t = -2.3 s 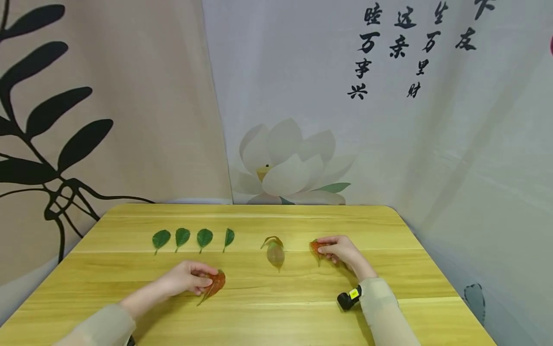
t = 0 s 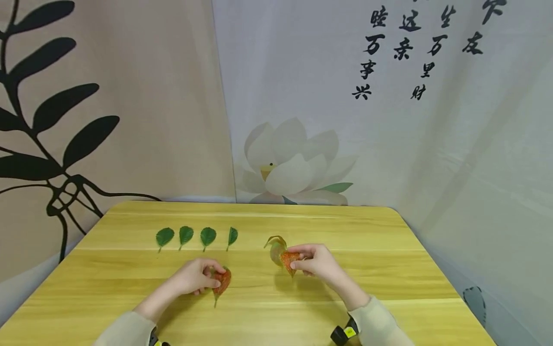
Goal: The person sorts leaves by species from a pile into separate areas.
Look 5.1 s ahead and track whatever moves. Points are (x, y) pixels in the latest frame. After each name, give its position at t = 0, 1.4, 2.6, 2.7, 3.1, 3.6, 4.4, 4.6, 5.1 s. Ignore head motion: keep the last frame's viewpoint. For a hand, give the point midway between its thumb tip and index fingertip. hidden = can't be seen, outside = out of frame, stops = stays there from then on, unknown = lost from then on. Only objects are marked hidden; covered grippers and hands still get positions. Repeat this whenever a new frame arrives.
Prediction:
orange-red leaf: (289, 260) (249, 282) stops
left hand: (220, 278) (221, 278) (222, 275) (222, 273) (224, 267) (238, 246) (274, 223) (274, 225) (276, 233)
right hand: (283, 257) (243, 279) (240, 276) (240, 274) (246, 263) (266, 251) (269, 259) stops

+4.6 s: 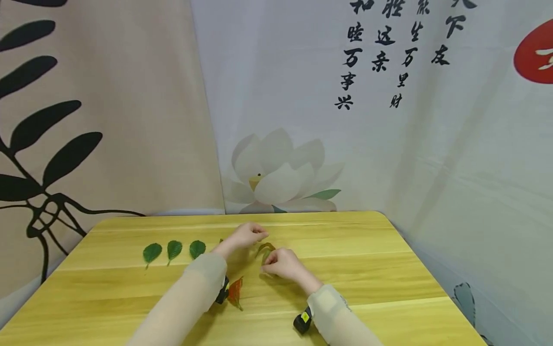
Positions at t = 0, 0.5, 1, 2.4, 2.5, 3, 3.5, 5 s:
curled red leaf: (267, 247) (266, 248) (263, 254) (267, 244) (267, 244) (268, 242) (266, 246) (276, 291)
red-green leaf with pale underside: (267, 257) (267, 257) hidden (272, 259) (275, 258) (296, 257) (304, 256) (303, 257)
left hand: (264, 234) (265, 242) (264, 245) (266, 239) (265, 238) (266, 236) (264, 241) (273, 288)
right hand: (258, 268) (258, 267) (259, 266) (269, 267) (274, 265) (289, 255) (304, 249) (299, 254)

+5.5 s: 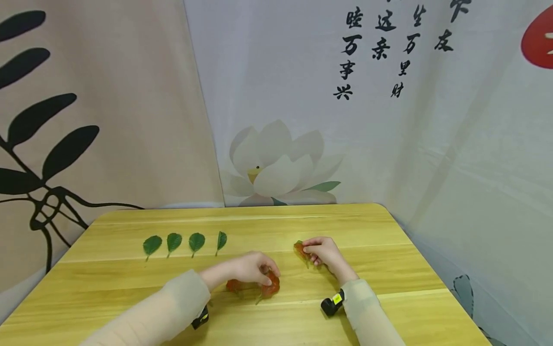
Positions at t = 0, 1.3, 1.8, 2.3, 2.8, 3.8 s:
curled red leaf: (270, 284) (260, 279) stops
red-green leaf with pale underside: (301, 250) (301, 249) (301, 249) (300, 250) (300, 256) (282, 278)
left hand: (270, 280) (256, 278) stops
right hand: (298, 246) (297, 247) (297, 247) (296, 247) (294, 251) (278, 278)

